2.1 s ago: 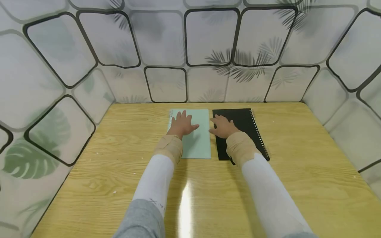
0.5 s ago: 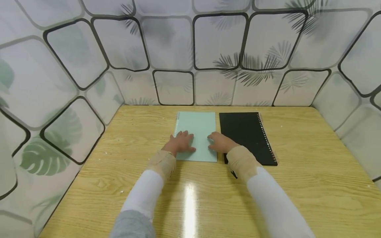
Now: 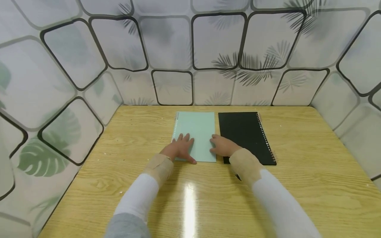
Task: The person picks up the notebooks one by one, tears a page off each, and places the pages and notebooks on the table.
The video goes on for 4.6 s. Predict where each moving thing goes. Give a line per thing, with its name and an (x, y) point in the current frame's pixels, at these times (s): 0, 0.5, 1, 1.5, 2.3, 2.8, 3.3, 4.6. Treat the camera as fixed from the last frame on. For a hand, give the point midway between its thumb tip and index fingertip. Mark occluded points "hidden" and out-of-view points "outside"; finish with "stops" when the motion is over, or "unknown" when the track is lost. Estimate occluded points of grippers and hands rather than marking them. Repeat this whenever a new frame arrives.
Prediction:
mint green spiral notebook: (195, 136) (194, 136) (194, 136) (194, 136) (194, 136) (193, 135) (177, 133) (174, 134)
left hand: (195, 150) (196, 154) (194, 150) (191, 150) (194, 152) (190, 141) (158, 132) (154, 138)
right hand: (210, 144) (218, 150) (213, 148) (212, 153) (203, 151) (205, 156) stops

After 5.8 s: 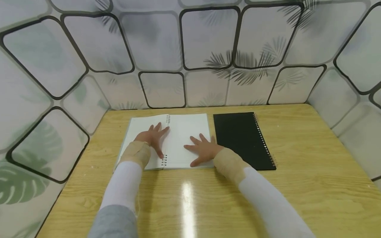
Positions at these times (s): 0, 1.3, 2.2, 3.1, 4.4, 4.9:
right hand: (187, 155) (197, 138) (206, 129) (205, 132) (206, 132) (209, 130)

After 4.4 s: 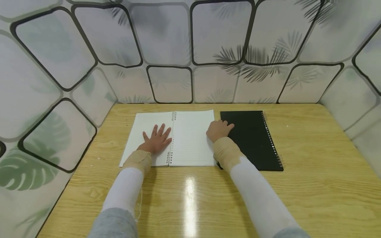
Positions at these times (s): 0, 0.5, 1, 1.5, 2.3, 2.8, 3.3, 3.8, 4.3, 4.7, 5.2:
white notebook page: (194, 138) (194, 138) (193, 136) (191, 136) (191, 139) (190, 140) (187, 140) (191, 138) (182, 151) (168, 172) (159, 198)
right hand: (213, 129) (216, 127) (214, 127) (199, 119) (186, 133) (186, 142) (190, 138) (204, 140) (196, 152) (191, 176) (191, 194)

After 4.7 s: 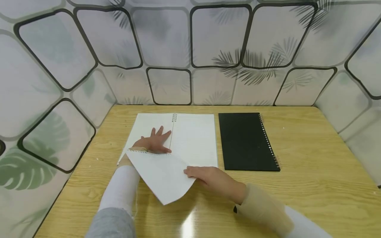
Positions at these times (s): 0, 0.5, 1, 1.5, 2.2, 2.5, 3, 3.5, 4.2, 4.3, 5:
white notebook page: (167, 172) (158, 198) (152, 203) (166, 206) (188, 200) (197, 206) (195, 207) stops
right hand: (190, 176) (190, 194) (187, 203) (187, 221) (216, 197) (221, 216) unknown

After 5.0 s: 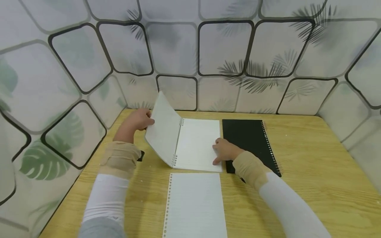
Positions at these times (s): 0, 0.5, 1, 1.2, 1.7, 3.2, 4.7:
mint green spiral notebook: (179, 142) (193, 143) stops
left hand: (149, 121) (181, 119) (201, 122) (208, 131) (216, 146) (229, 155) (228, 152)
right hand: (213, 155) (213, 155) (213, 155) (213, 155) (212, 155) (247, 156) (244, 170)

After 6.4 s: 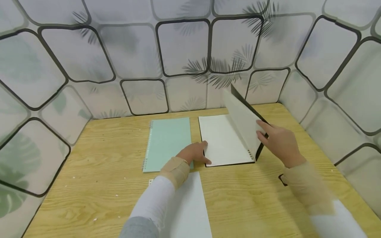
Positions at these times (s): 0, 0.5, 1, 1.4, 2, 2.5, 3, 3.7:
right hand: (257, 127) (287, 133) (286, 147) (285, 149) (245, 137) (247, 140) (253, 151) (249, 140)

